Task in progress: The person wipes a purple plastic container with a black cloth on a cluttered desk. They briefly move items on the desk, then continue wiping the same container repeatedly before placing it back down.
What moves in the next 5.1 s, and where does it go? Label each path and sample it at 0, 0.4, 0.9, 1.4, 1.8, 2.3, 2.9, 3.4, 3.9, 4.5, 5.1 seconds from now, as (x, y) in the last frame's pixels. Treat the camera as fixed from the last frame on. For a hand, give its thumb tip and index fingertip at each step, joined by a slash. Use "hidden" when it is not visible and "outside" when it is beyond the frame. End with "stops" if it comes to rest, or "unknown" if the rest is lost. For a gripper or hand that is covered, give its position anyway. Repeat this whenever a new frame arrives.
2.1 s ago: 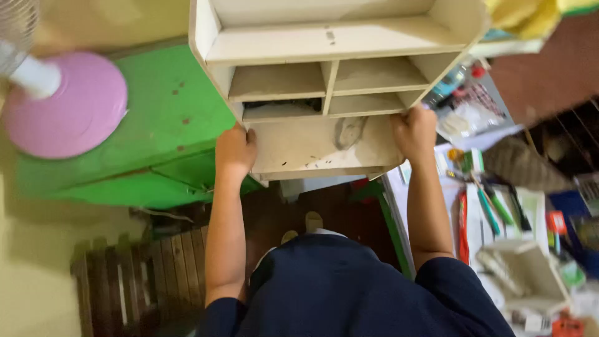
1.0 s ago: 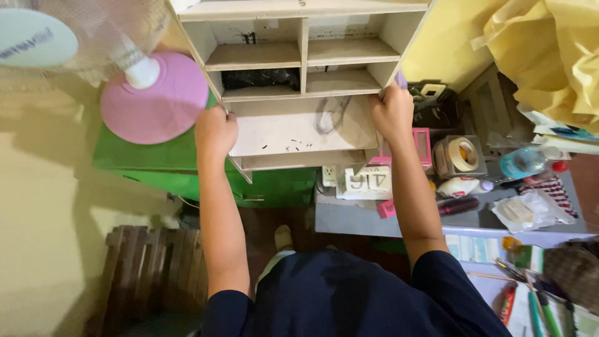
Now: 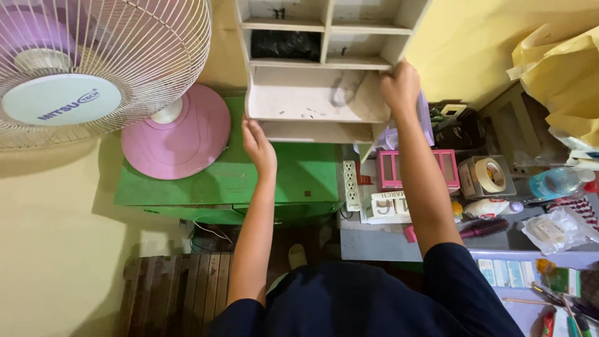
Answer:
white wooden shelf organizer: (323, 64) (308, 50) (289, 49) (279, 47) (277, 46) (280, 45) (278, 72) stops
left hand: (252, 124)/(247, 110) (249, 117)/(224, 107) (250, 110)/(216, 103) (258, 108)/(220, 102) (253, 128)/(224, 117) (259, 131)/(228, 112) (269, 133)/(240, 116) (382, 161)/(380, 130) (471, 220)/(488, 196) (540, 336)/(585, 333) outside
right hand: (390, 78)/(395, 84) (376, 64)/(379, 64) (358, 53)/(358, 43) (343, 42)/(340, 21) (344, 80)/(350, 59) (342, 78)/(351, 55) (347, 92)/(360, 66) (425, 171)/(437, 146) (492, 238)/(511, 218) outside outside

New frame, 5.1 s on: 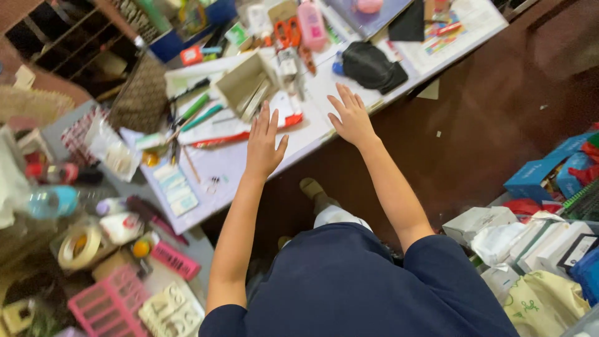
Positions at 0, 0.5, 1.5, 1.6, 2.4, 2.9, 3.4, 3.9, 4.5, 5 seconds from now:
black cloth: (373, 66) (371, 72) (347, 79) (343, 80) (262, 94) (252, 148) (204, 191) (172, 302) (86, 324) (83, 330)
purple plastic drawer container: (70, 333) (70, 333) (70, 333) (70, 333) (70, 333) (70, 333) (70, 333) (70, 333) (70, 333) outside
left hand: (287, 136)/(278, 111) (336, 85)/(333, 58) (341, 87)/(344, 61) (334, 85)/(338, 75) (249, 106)/(245, 93) (213, 185)/(199, 185) (199, 232)/(184, 230) (188, 290)/(184, 289) (125, 325)/(120, 326) outside
right hand: (328, 115)/(327, 97) (363, 90)/(363, 86) (353, 81)/(354, 76) (348, 82)/(352, 80) (286, 94)/(261, 89) (248, 159)/(231, 147) (211, 180)/(211, 176) (172, 282)/(171, 281) (99, 303)/(88, 303) (84, 314)/(87, 298)

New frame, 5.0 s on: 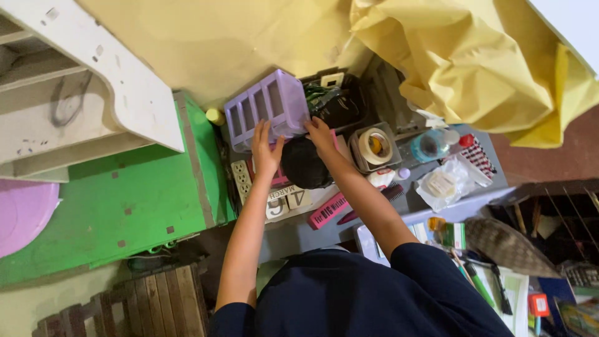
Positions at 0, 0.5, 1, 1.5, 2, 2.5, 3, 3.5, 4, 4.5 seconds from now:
black cloth: (306, 162) (306, 162) (306, 162) (306, 162) (306, 162) (306, 162) (306, 162) (306, 162) (314, 153) (328, 208)
purple plastic drawer container: (267, 110) (257, 107) (250, 102) (244, 127) (247, 150) (246, 164) (250, 212) (278, 221) (293, 209) (293, 206)
white block calendar: (287, 200) (287, 200) (287, 200) (287, 200) (287, 200) (287, 200) (289, 176) (273, 173) stops
left hand: (283, 135)/(270, 121) (260, 125)/(246, 117) (238, 120)/(228, 111) (231, 146)/(227, 145) (234, 176)/(226, 176) (229, 197)/(222, 194) (242, 249)/(235, 246) (270, 253)/(261, 248) (287, 236)/(277, 233) (286, 234)/(279, 231)
right hand: (304, 120)/(313, 117) (274, 116)/(282, 111) (270, 117)/(274, 114) (269, 149)/(271, 140) (274, 186)/(277, 164) (288, 200)/(303, 191) (291, 169)/(299, 170) (309, 171)/(307, 169) (318, 163)/(320, 157) (339, 181)/(336, 178)

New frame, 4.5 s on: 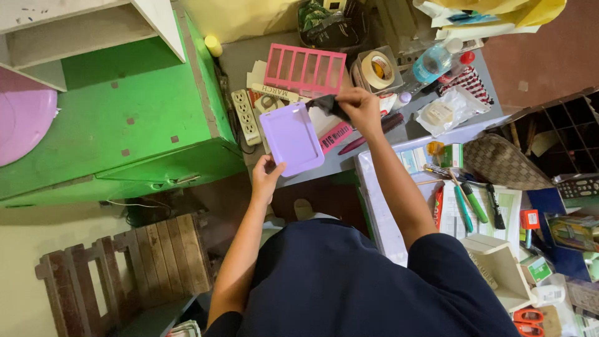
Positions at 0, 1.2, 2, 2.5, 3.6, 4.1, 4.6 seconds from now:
black cloth: (329, 106) (286, 143) (282, 163) (292, 124) (289, 128) (282, 141) (287, 151)
left hand: (286, 164)/(278, 161) (275, 172)/(261, 142) (275, 178)/(264, 135) (281, 176)/(263, 136) (280, 177)/(266, 140) (280, 177)/(251, 134) (279, 177)/(261, 136)
right hand: (338, 103)/(335, 98) (265, 136)/(260, 114) (292, 154)/(301, 130) (286, 109)/(283, 98) (291, 114)/(291, 95) (259, 143)/(258, 117) (282, 155)/(283, 128)

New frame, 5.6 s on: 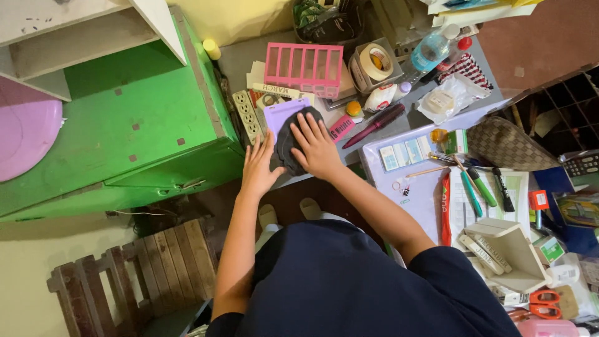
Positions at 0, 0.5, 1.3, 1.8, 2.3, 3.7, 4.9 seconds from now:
black cloth: (297, 141) (300, 138) (297, 132) (300, 143) (289, 115) (290, 114) (297, 99)
left hand: (287, 171)/(272, 132) (288, 172)/(269, 129) (291, 171)/(261, 125) (285, 170)/(272, 131) (289, 169)/(273, 134) (293, 167)/(277, 134) (301, 177)/(279, 127)
right hand: (290, 149)/(290, 124) (281, 145)/(270, 125) (275, 137)/(267, 116) (298, 146)/(293, 125) (281, 95)/(284, 84) (261, 105)/(270, 107) (302, 81)/(297, 85)

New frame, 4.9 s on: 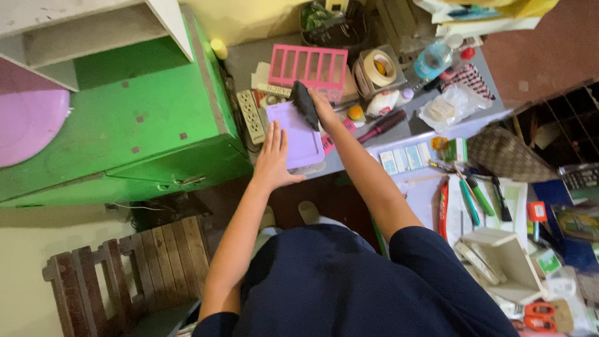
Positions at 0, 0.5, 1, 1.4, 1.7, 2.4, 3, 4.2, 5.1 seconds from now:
black cloth: (304, 103) (312, 119) (307, 113) (311, 140) (296, 109) (309, 147) (296, 108) (299, 128) (304, 143)
left hand: (305, 180)/(285, 130) (302, 179)/(288, 129) (293, 182)/(283, 140) (298, 171)/(283, 141) (300, 169)/(283, 144) (291, 168)/(282, 145) (298, 169)/(281, 145) (296, 170)/(280, 145) (285, 176)/(275, 144)
right hand: (309, 86)/(305, 90) (309, 115)/(317, 103) (311, 121)/(305, 101) (297, 161)/(289, 147) (278, 128)/(272, 106) (296, 173)/(288, 160) (279, 116)/(274, 95) (280, 139)/(269, 120) (286, 156)/(283, 148)

